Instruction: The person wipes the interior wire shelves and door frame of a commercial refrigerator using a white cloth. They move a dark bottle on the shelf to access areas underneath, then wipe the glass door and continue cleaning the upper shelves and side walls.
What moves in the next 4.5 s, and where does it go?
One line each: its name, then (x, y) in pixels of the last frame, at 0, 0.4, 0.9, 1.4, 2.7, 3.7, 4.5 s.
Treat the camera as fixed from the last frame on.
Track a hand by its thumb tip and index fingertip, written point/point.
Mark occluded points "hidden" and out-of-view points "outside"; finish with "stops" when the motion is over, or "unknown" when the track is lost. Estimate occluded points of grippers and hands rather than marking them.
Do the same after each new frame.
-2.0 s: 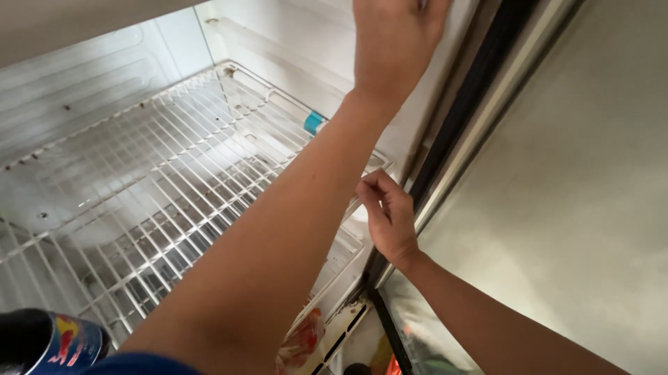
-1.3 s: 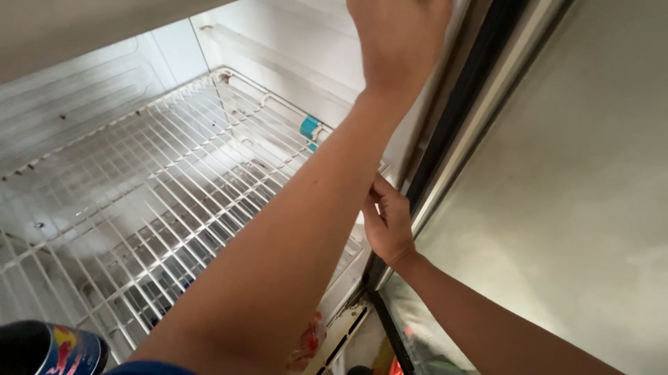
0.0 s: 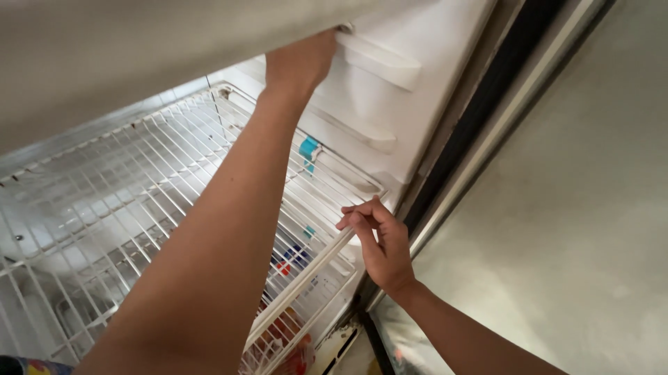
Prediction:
small crumpled white cloth: (362, 42) (397, 55) (392, 127) (415, 141) outside outside outside
left hand: (331, 23)/(334, 21) (401, 59)/(410, 56) (380, 123)/(386, 118) (401, 129)/(402, 123) (394, 4)/(394, 4) (380, 7)/outside (365, 3)/outside
right hand: (354, 215)/(349, 223) (354, 218)/(351, 223) (422, 186)/(420, 179) (406, 164)/(414, 114) outside outside outside

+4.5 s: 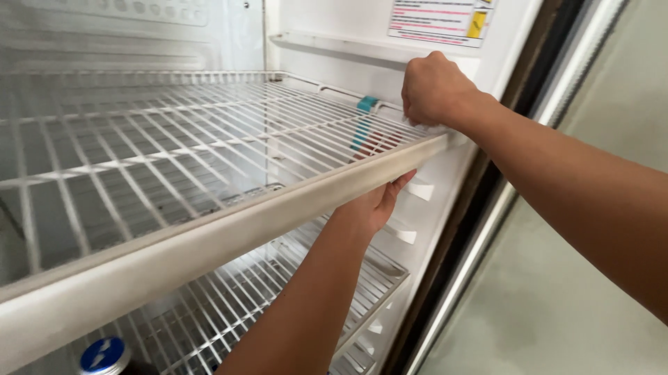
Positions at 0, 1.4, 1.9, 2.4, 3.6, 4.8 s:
small crumpled white cloth: (414, 126) (382, 197) (361, 126) (356, 125) (351, 144) (335, 148)
left hand: (398, 150)/(399, 147) (333, 241)/(313, 216) (318, 278)/(290, 262) stops
right hand: (420, 120)/(413, 116) (393, 181)/(384, 181) (369, 116)/(360, 114) (368, 118)/(359, 116) (365, 141)/(357, 142) (349, 151)/(338, 151)

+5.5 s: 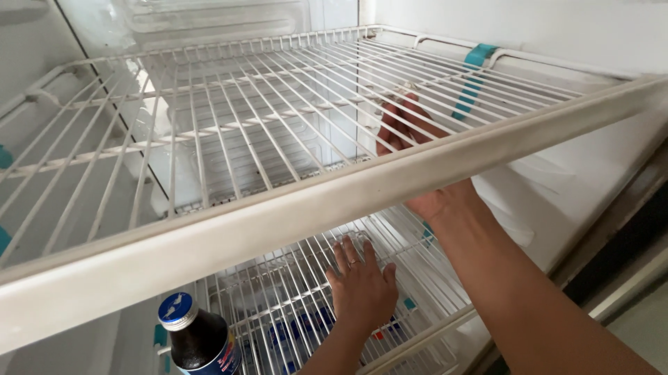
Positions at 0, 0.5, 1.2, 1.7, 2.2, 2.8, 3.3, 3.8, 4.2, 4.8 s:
small crumpled white cloth: (400, 95) (400, 98) (380, 106) (379, 101) (415, 198) (446, 286) (411, 290) (467, 245) (508, 228) (452, 196)
left hand: (389, 264)/(362, 243) (389, 263)/(362, 242) (388, 263)/(362, 242) (389, 262)/(362, 241) (390, 266)/(363, 243) (361, 276)/(347, 246) (342, 284)/(318, 261) stops
right hand: (421, 100)/(402, 87) (427, 109)/(404, 97) (416, 122)/(397, 111) (410, 98)/(398, 95) (431, 183)/(426, 188) (445, 283)/(444, 273) (408, 286)/(403, 281) (467, 248)/(466, 239) (512, 237)/(500, 229) (469, 200)/(454, 197)

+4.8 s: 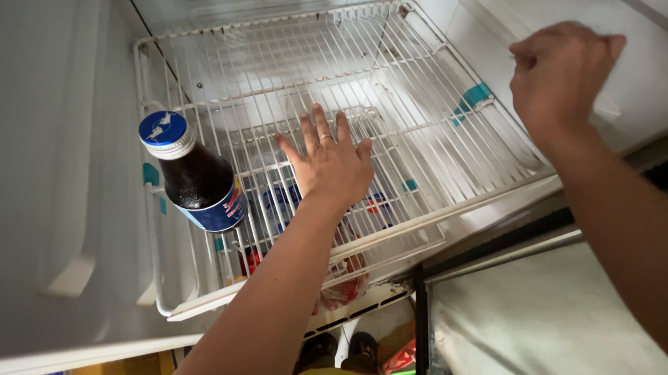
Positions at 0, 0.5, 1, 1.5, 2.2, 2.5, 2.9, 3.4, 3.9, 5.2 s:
small crumpled white cloth: (518, 56) (469, 65) (410, 90) (325, 73) (301, 70) (304, 77) (318, 49) (298, 77) (284, 73) (285, 90)
left hand: (363, 141)/(337, 113) (365, 131)/(337, 105) (369, 124)/(342, 94) (369, 122)/(326, 97) (370, 122)/(329, 99) (370, 120)/(327, 98) (368, 120)/(327, 99) (367, 121)/(326, 98) (368, 120)/(327, 99) (366, 120)/(322, 96)
right hand: (536, 64)/(519, 58) (469, 70)/(469, 60) (407, 92)/(406, 81) (315, 70)/(309, 64) (303, 61)/(287, 57) (310, 71)/(291, 74) (305, 45)/(302, 36) (305, 78)/(291, 78) (282, 64)/(272, 60) (291, 86)/(279, 79)

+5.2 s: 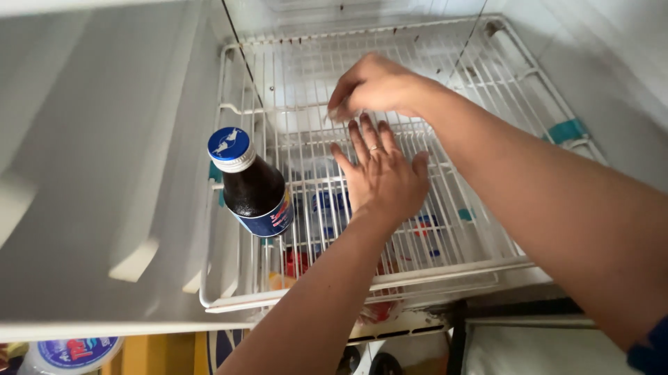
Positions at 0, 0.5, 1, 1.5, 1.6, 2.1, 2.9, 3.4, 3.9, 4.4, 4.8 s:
small crumpled white cloth: (339, 112) (382, 116) (395, 185) hidden hidden hidden hidden hidden hidden hidden hidden
left hand: (419, 153)/(376, 123) (393, 173)/(369, 111) (383, 203)/(388, 175) (379, 163)/(382, 160) (378, 152)/(377, 151) (377, 138)/(363, 123) (396, 217)/(380, 213) (409, 220)/(381, 215) (394, 214)/(374, 190) (425, 286)/(394, 263) (398, 218)/(390, 207)
right hand: (346, 109)/(335, 101) (379, 115)/(380, 118) (405, 190)/(392, 183) (393, 157)/(388, 154) (388, 143)/(383, 145) (386, 134)/(380, 136) (418, 213)/(413, 207) (415, 217)/(408, 213) (413, 209)/(407, 200) (430, 272)/(423, 258) (411, 213)/(407, 206)

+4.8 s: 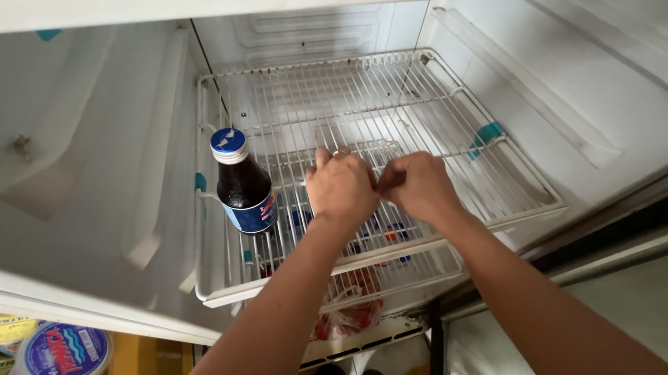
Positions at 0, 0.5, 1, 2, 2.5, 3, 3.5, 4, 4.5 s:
small crumpled white cloth: hidden (402, 168) (416, 222) (385, 172) (368, 162) (352, 153) (337, 145) (469, 201) (459, 186)
left hand: (375, 196)/(367, 188) (400, 171)/(395, 163) (409, 222)/(411, 214) (374, 178)/(376, 170) (324, 197)/(320, 181) (329, 176)/(305, 149) (338, 191)/(311, 154) (386, 173)/(360, 149) (408, 173)/(376, 146)
right hand: (385, 194)/(380, 188) (407, 172)/(406, 161) (418, 224)/(419, 216) (383, 178)/(387, 169) (323, 172)/(322, 167) (314, 139)/(306, 139) (348, 142)/(349, 136) (488, 205)/(481, 194) (471, 191)/(467, 182)

